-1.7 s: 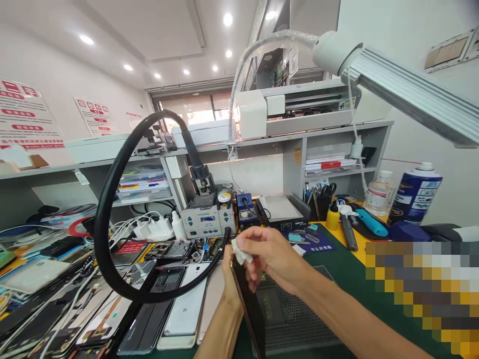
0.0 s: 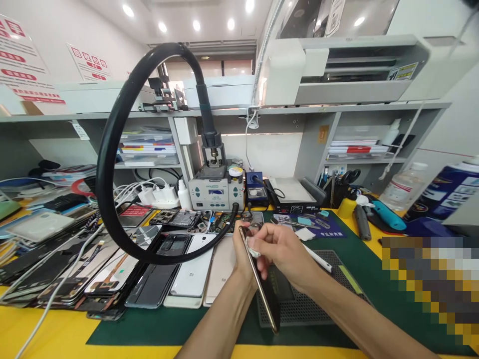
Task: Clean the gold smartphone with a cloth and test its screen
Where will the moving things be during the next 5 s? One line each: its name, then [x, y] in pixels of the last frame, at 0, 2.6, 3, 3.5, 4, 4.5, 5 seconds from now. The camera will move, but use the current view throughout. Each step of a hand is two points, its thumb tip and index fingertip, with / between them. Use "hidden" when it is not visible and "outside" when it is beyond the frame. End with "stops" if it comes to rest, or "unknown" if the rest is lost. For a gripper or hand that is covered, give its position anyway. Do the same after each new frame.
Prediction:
gold smartphone: [261, 280] [260, 277] [264, 277] [267, 276] [272, 267] [274, 272] [278, 285]
small white cloth: [252, 247] [261, 220] [261, 230] [263, 230] [270, 260] [252, 235] [259, 248]
left hand: [246, 221]/[250, 244] [252, 219]/[256, 244] [253, 222]/[266, 239] [252, 219]/[269, 238] [253, 225]/[259, 239] [251, 227]/[256, 241] [254, 229]/[256, 248]
right hand: [246, 242]/[259, 250] [258, 213]/[262, 217] [269, 230]/[260, 228] [267, 226]/[265, 232] [279, 259]/[272, 261] [259, 225]/[255, 238] [262, 241]/[265, 243]

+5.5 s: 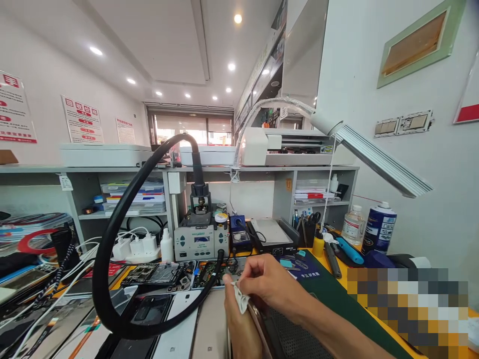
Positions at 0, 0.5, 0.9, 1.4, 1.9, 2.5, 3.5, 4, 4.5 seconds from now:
gold smartphone: [259, 330] [252, 321] [258, 333] [256, 329] [254, 334] [247, 325] [252, 327] [254, 327] [270, 296]
small white cloth: [240, 297] [264, 273] [283, 339] outside outside outside outside outside [295, 276]
right hand: [242, 288]/[246, 289] [260, 267]/[264, 274] [281, 324]/[279, 334] [303, 354]/[290, 356] outside [289, 356]/outside outside outside [304, 275]/[290, 278]

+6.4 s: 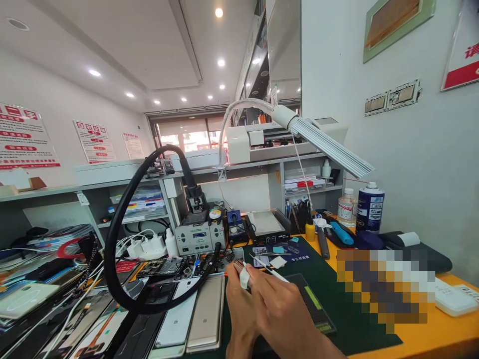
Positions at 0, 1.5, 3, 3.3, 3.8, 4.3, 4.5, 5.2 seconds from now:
gold smartphone: [241, 273] [233, 290] outside outside outside outside outside outside
small white cloth: [245, 278] [289, 293] [277, 314] [276, 317] [268, 324] outside outside outside
left hand: [252, 271]/[246, 278] [245, 275]/[221, 263] outside outside outside outside/[219, 350] outside/[223, 349] outside/[207, 349]
right hand: [258, 286]/[243, 268] [283, 291]/[275, 301] [275, 309]/[263, 312] [272, 308]/[262, 314] [262, 326]/[266, 346] outside/[263, 356] outside outside

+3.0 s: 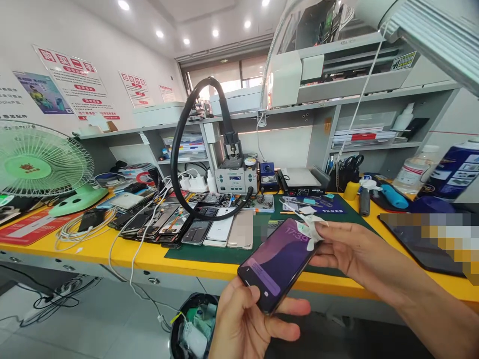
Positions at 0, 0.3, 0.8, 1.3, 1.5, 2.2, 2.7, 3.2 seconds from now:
gold smartphone: [278, 263] [276, 266] [291, 288] [251, 261] [255, 259] [236, 274] [231, 279] [231, 277]
small white cloth: [311, 230] [308, 233] [302, 233] [299, 267] [301, 282] [282, 292] [276, 299] [264, 321]
left hand: [264, 279]/[276, 280] [266, 284]/[276, 279] [280, 317]/[292, 282] [257, 258]/[256, 244] [261, 258]/[259, 244] [229, 249]/[249, 238] [223, 245]/[240, 249] [220, 246]/[236, 251]
right hand: [309, 226]/[296, 228] [307, 225]/[294, 230] [297, 232]/[297, 246] [304, 258]/[290, 255] [304, 277]/[293, 267] [284, 280]/[274, 277] [269, 291]/[277, 294] [254, 318]/[261, 279]

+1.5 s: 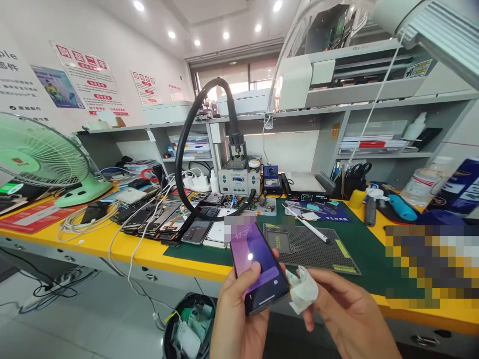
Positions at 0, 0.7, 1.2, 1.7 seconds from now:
gold smartphone: [256, 263] [235, 277] [230, 282] [230, 280]
small white cloth: [302, 291] [283, 301] [275, 307] [262, 329]
left hand: [262, 263]/[260, 249] [230, 251]/[250, 241] [224, 247]/[241, 252] [221, 248]/[237, 254]
right hand: [306, 286]/[295, 275] [285, 288]/[274, 284] [269, 299]/[276, 302] [253, 325]/[261, 285]

